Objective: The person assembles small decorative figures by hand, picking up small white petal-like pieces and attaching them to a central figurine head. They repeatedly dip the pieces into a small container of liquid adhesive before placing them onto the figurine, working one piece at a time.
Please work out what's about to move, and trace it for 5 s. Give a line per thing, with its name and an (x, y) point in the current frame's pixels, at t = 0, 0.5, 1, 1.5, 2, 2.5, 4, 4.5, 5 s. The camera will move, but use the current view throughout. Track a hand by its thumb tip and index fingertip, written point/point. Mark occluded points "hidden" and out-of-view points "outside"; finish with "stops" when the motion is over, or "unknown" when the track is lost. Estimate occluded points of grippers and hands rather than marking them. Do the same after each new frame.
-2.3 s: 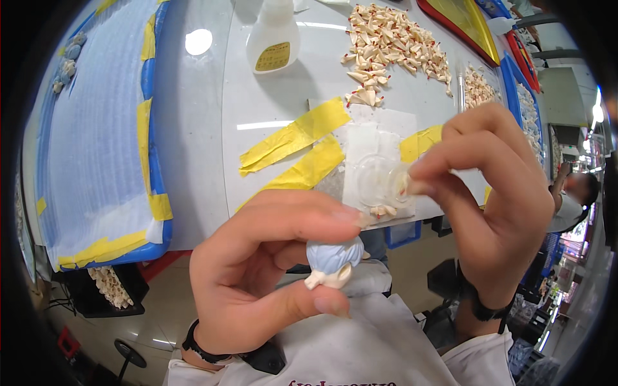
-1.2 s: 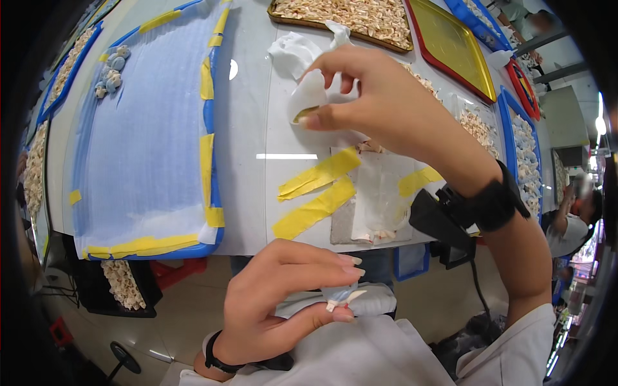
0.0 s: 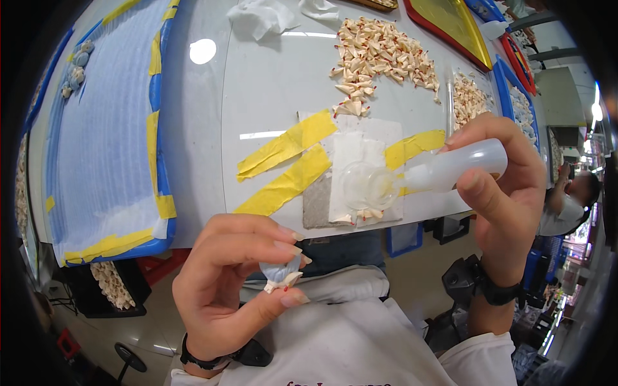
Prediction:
translucent glue bottle with yellow label: (458, 165) (456, 176) (472, 164) (464, 67) (271, 41) (265, 43) stops
blue-haired figurine head: (280, 272) (278, 271) (280, 273) (276, 277) (241, 285) (396, 334) (403, 355) (407, 359) (403, 354)
small cream petal-like piece with red tip: (291, 279) (289, 276) (290, 279) (287, 281) (251, 291) (403, 340) hidden hidden hidden
left hand: (299, 295)/(283, 247) (296, 294)/(283, 247) (300, 297)/(281, 250) (291, 296)/(278, 253) (262, 304)/(244, 266) (396, 348)/(415, 325) (398, 374)/(408, 367) (397, 369)/(412, 371) (397, 369)/(411, 365)
right hand: (469, 177)/(459, 138) (460, 193)/(461, 148) (484, 171)/(474, 142) (462, 81)/(448, 34) (318, 42)/(280, 8) (539, 201)/(537, 154) unknown

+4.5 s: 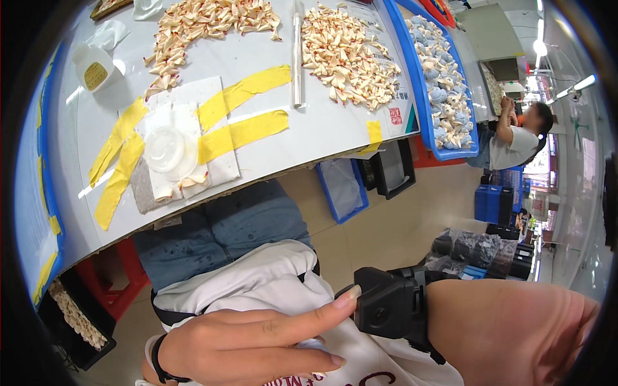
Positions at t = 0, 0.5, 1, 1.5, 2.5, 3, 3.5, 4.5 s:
blue-haired figurine head: (311, 345) (301, 339) (206, 318) (179, 295) (135, 267) (116, 259) (136, 278) (135, 278)
small cream petal-like piece with red tip: hidden hidden (216, 320) (186, 298) (136, 276) (112, 255) hidden hidden
small cream petal-like piece with red tip: hidden hidden hidden (345, 77) (333, 130) (240, 111) (246, 114) hidden
left hand: (302, 357)/(320, 359) (300, 357)/(314, 352) (233, 332)/(216, 297) (203, 314)/(183, 276) (151, 311)/(133, 238) (126, 296)/(115, 225) (162, 318)/(128, 265) (155, 308)/(128, 261)

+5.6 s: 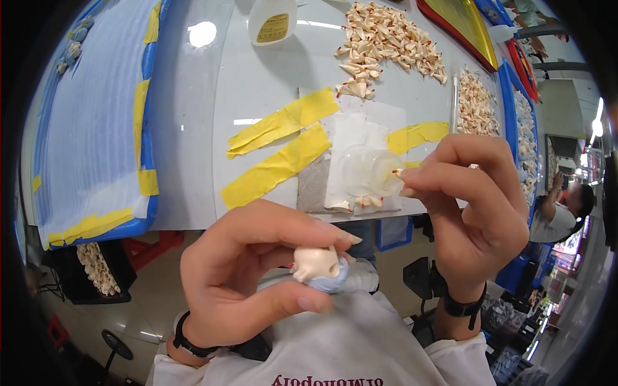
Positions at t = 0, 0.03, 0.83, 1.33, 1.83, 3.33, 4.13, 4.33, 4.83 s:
blue-haired figurine head: (321, 268) (322, 267) (346, 280) (516, 196) hidden hidden hidden hidden hidden
blue-haired figurine head: (62, 68) (62, 68) (62, 68) (62, 68) (62, 68) hidden (379, 316) (350, 280) (267, 231)
small cream petal-like piece with red tip: (398, 174) (398, 174) (363, 279) hidden hidden hidden hidden hidden hidden
small cream petal-like piece with red tip: hidden hidden hidden hidden hidden hidden (501, 201) (485, 221) (457, 164)
left hand: (339, 321)/(308, 230) (341, 321)/(310, 228) (353, 317)/(329, 243) (354, 290)/(337, 248) (188, 271)/(146, 243) unknown
right hand: (425, 178)/(425, 172) (426, 178)/(425, 173) (368, 287)/(386, 278) (518, 200)/(524, 177) (471, 53)/(460, 14) (494, 117)/(497, 112) (503, 199)/(510, 192) (477, 229)/(492, 209) (458, 168)/(475, 156)

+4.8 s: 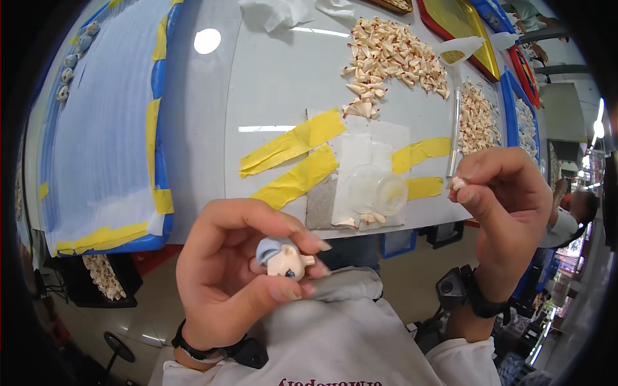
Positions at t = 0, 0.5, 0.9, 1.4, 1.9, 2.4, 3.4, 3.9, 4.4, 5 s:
blue-haired figurine head: (282, 260) (302, 274) (342, 276) (350, 298) (302, 268) (320, 267) (316, 279) (278, 280) (301, 286) (305, 278)
small cream petal-like piece with red tip: (457, 183) (400, 194) (428, 289) (361, 307) (317, 281) (333, 281) (328, 302) (285, 299) (305, 303) (303, 296)
left hand: (296, 294)/(290, 231) (326, 316)/(294, 239) (355, 329)/(342, 252) (359, 319)/(345, 278) (332, 303)/(308, 244) (329, 301)/(324, 250) (330, 320)/(325, 271) (300, 317)/(281, 260) (318, 322)/(309, 262) (334, 323)/(301, 270)
right hand: (458, 188)/(474, 175) (423, 195)/(430, 181) (405, 296)/(446, 270) (371, 287)/(398, 302) (466, 141)/(476, 119) (426, 95)/(429, 86) (443, 87)/(447, 81) (483, 144)/(473, 124) (481, 198)/(476, 182) (460, 181)/(478, 172)

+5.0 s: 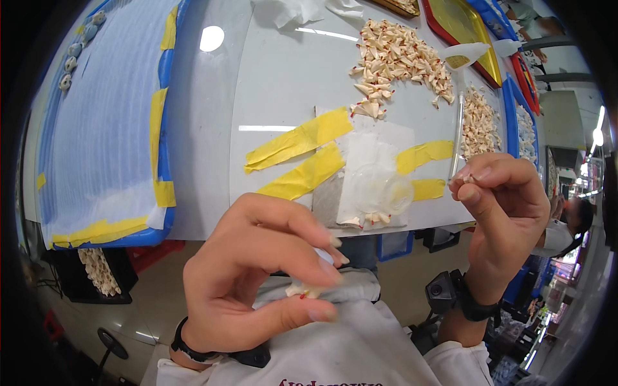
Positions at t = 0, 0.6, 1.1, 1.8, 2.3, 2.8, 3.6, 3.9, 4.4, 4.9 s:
blue-haired figurine head: (311, 275) (321, 273) (322, 283) (349, 305) (356, 295) hidden hidden hidden hidden hidden
blue-haired figurine head: (65, 82) (65, 82) (65, 82) (65, 82) (65, 82) (65, 82) hidden (235, 307) (313, 281) (321, 276)
small cream petal-like piece with red tip: (468, 179) (414, 191) (406, 262) (370, 300) (372, 291) hidden hidden hidden hidden hidden
left hand: (340, 321)/(310, 266) (339, 323)/(324, 254) (354, 334)/(314, 234) (360, 360)/(337, 268) (363, 304)/(370, 276) (99, 224)/(78, 175) unknown
right hand: (464, 183)/(482, 175) (433, 197)/(439, 189) (416, 271)/(436, 251) (382, 282)/(401, 293) (370, 334)/(406, 254) (528, 193)/(528, 181) (518, 156)/(517, 141) (476, 135)/(479, 123) (524, 157)/(524, 146) (483, 198)/(498, 186)

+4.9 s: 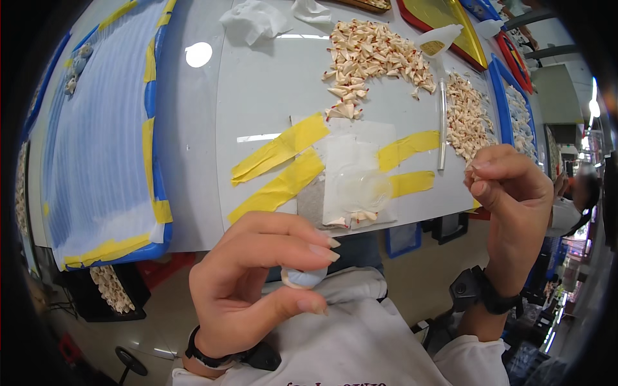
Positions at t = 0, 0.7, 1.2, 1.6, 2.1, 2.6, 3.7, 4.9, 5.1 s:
blue-haired figurine head: (303, 275) (314, 274) (332, 273) (347, 291) (305, 271) (299, 274) (314, 270) hidden hidden
small cream petal-like piece with red tip: (470, 169) (417, 181) (393, 211) (357, 300) (322, 279) (314, 283) hidden hidden hidden
left hand: (342, 308)/(305, 256) (319, 307)/(308, 251) (338, 318)/(324, 244) (340, 311)/(333, 268) (329, 301)/(291, 248) (321, 302)/(284, 252) (330, 326)/(304, 271) (107, 264)/(84, 223) (61, 235)/(57, 206)
right hand: (470, 184)/(485, 171) (426, 183)/(437, 165) (370, 225)/(393, 210) (364, 280)/(389, 292) (433, 132)/(442, 110) (408, 96)/(403, 85) (417, 189)/(416, 187) (537, 166)/(540, 152) (504, 151)/(505, 129)

